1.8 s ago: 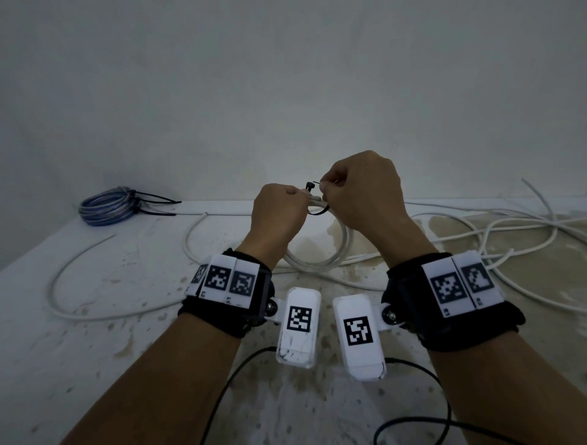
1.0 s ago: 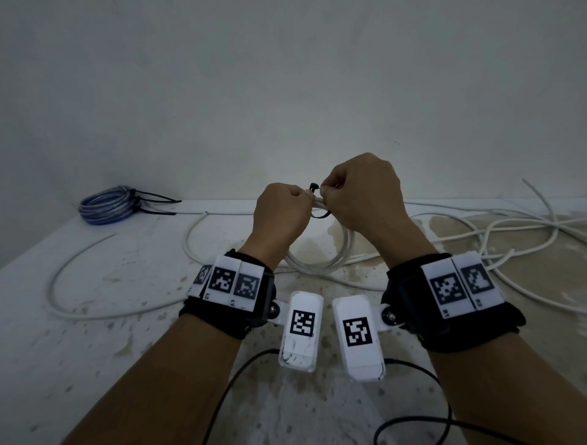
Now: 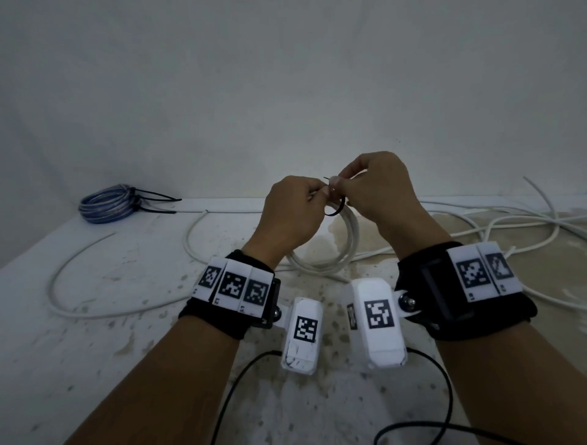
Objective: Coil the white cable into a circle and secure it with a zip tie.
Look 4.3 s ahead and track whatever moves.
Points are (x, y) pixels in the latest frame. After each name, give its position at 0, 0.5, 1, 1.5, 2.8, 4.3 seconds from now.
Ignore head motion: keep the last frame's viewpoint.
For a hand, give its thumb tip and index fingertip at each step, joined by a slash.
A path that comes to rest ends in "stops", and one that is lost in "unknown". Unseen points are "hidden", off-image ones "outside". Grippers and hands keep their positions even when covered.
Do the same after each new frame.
white cable coil: (324, 238) (335, 249) (344, 245) (340, 241) (335, 230) (334, 240)
black zip tie: (336, 202) (352, 197) (358, 182) (353, 184) (341, 183) (347, 178)
left hand: (327, 183)/(340, 194) (348, 192)/(357, 206) (346, 190)/(359, 207) (342, 182)/(356, 193) (328, 171)/(341, 189) (339, 181)/(345, 200)
right hand: (327, 177)/(338, 183) (356, 172)/(354, 174) (353, 164)/(352, 179) (345, 167)/(346, 189) (345, 160)/(340, 185) (341, 178)/(338, 190)

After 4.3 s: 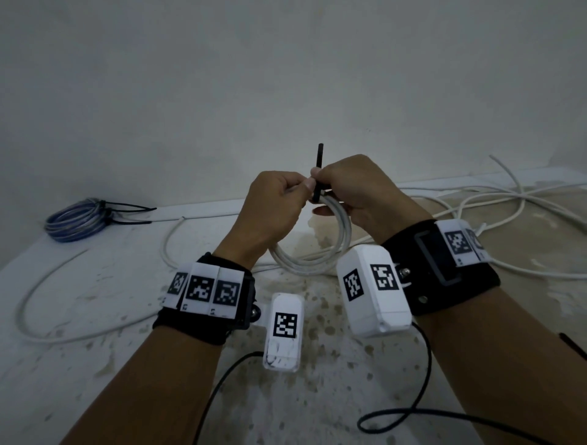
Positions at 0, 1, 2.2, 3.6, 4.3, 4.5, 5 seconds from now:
white cable coil: (311, 234) (315, 231) (316, 233) (230, 180) (71, 232) (70, 226) (69, 224)
black zip tie: (318, 172) (319, 159) (318, 158) (304, 146) (227, 184) (214, 185) (170, 201)
left hand: (310, 175)/(318, 194) (320, 180)/(326, 189) (315, 171)/(322, 194) (196, 157)/(227, 169) (91, 215)/(108, 220) (99, 232)/(110, 234) (66, 253)/(69, 256)
right hand: (311, 171)/(310, 184) (311, 167)/(309, 182) (312, 168)/(309, 181) (292, 116)/(282, 132) (169, 190)/(158, 206) (159, 190)/(149, 203) (122, 206)/(118, 220)

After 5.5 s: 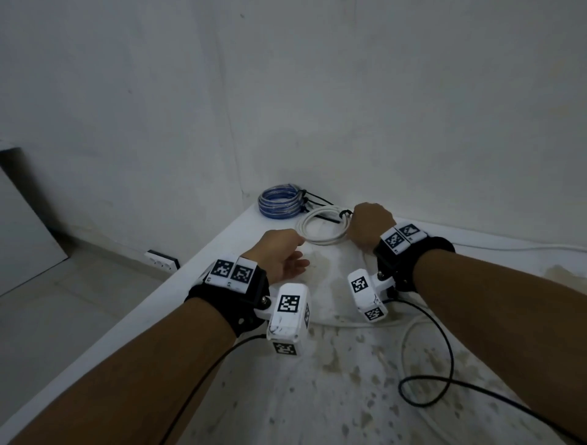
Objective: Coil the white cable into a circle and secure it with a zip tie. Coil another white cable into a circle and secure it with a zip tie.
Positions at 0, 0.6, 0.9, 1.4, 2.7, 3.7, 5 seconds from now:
white cable coil: (324, 225) (331, 226) (329, 227) (347, 220) (398, 237) stops
black zip tie: (346, 214) (373, 216) stops
long white cable: hidden hidden hidden hidden (526, 337) outside (562, 331)
left hand: (303, 243)/(302, 247) (317, 237)/(319, 242) (319, 237)/(322, 242) (321, 238)/(320, 243) (412, 311)/(404, 305) (420, 171)/(430, 172) (443, 249)/(451, 258)
right hand: (350, 219)/(357, 223) (398, 242)/(398, 238) (331, 229)/(339, 212) (341, 230)/(368, 212) (574, 355)/outside outside outside

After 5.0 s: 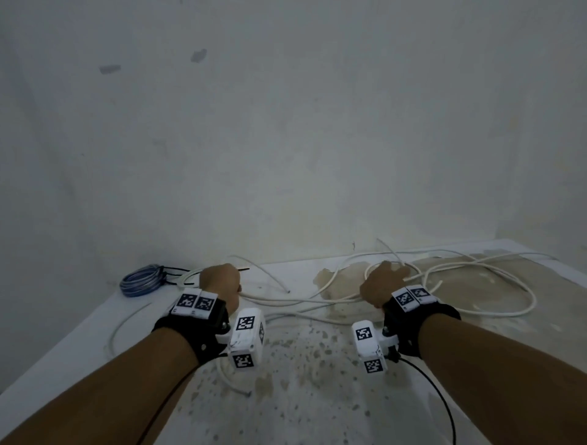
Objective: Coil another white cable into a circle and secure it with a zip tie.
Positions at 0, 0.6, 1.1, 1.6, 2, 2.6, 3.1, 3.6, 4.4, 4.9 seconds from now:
long white cable: (303, 300) (347, 296) (301, 278) (310, 284) (292, 269) (284, 252) (293, 250) (303, 239) (303, 246) (306, 243)
left hand: (233, 275)/(240, 279) (294, 255)/(260, 247) (265, 269)/(274, 266) (248, 244)/(255, 243) (278, 218)/(289, 222) (281, 215)/(288, 215) (285, 219)/(294, 221) (294, 201)/(300, 213) (301, 209)/(302, 222) (303, 208)/(304, 215)
right hand: (369, 288)/(384, 274) (409, 251)/(397, 246) (339, 251)/(329, 245) (380, 228)/(366, 239) (322, 203)/(312, 218) (293, 212)/(287, 218) (305, 220)/(300, 227) (315, 209)/(310, 216) (296, 223)/(299, 232) (309, 214)/(311, 229)

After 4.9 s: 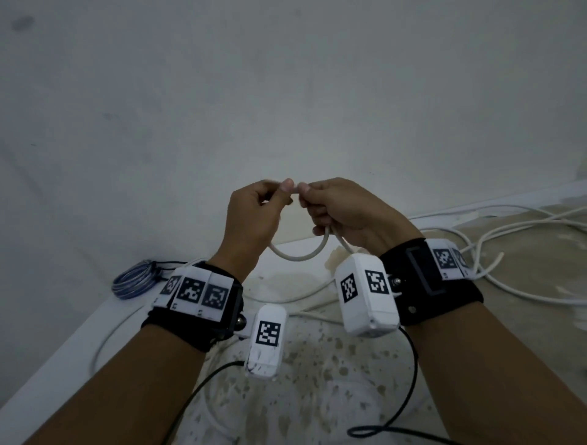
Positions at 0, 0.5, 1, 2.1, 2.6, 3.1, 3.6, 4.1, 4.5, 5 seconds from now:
long white cable: (299, 227) (314, 149) (314, 159) (235, 237) (235, 240) (239, 230) (242, 236) (269, 204) (274, 207) (246, 240)
left hand: (287, 176)/(292, 187) (297, 204)/(322, 208) (267, 167)/(288, 172) (218, 194)/(236, 205) (227, 179)/(242, 198) (216, 163)/(240, 177) (225, 174)/(246, 197) (231, 198)/(225, 240) (239, 225)/(257, 230) (213, 188)/(237, 192)
right hand: (299, 184)/(303, 205) (349, 111)/(340, 120) (356, 119)/(342, 140) (257, 195)/(262, 217) (249, 193)/(248, 233) (253, 184)/(265, 198) (249, 187)/(234, 217) (308, 162)/(299, 186) (316, 176)/(301, 195) (273, 194)/(268, 221)

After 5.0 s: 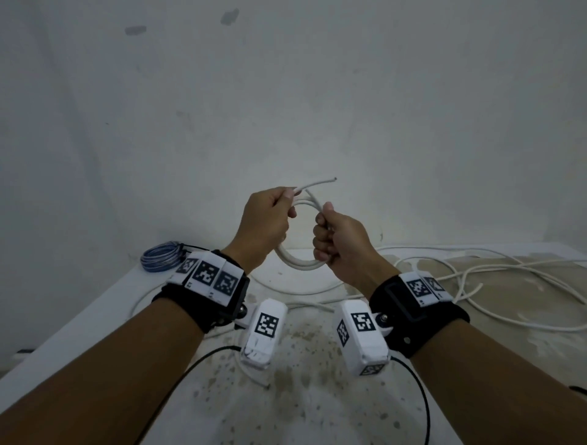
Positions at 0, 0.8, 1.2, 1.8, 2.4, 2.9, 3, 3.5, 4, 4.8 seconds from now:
long white cable: (302, 234) (295, 245) (306, 253) (348, 258) (358, 272) (358, 302) (356, 314) (397, 329) (429, 339) (427, 346)
left hand: (287, 191)/(302, 197) (301, 196)/(306, 213) (304, 209)/(303, 221) (341, 224)/(343, 231) (355, 234)/(357, 245) (349, 254)/(349, 269) (345, 261)/(345, 279) (384, 272)/(382, 290) (421, 285)/(420, 302) (418, 293)/(418, 309)
right hand: (327, 204)/(324, 223) (316, 203)/(308, 232) (322, 212)/(315, 236) (353, 221)/(354, 240) (361, 233)/(366, 254) (353, 253)/(366, 281) (352, 261)/(365, 290) (398, 269)/(397, 313) (523, 334)/(529, 339) (483, 331)/(496, 346)

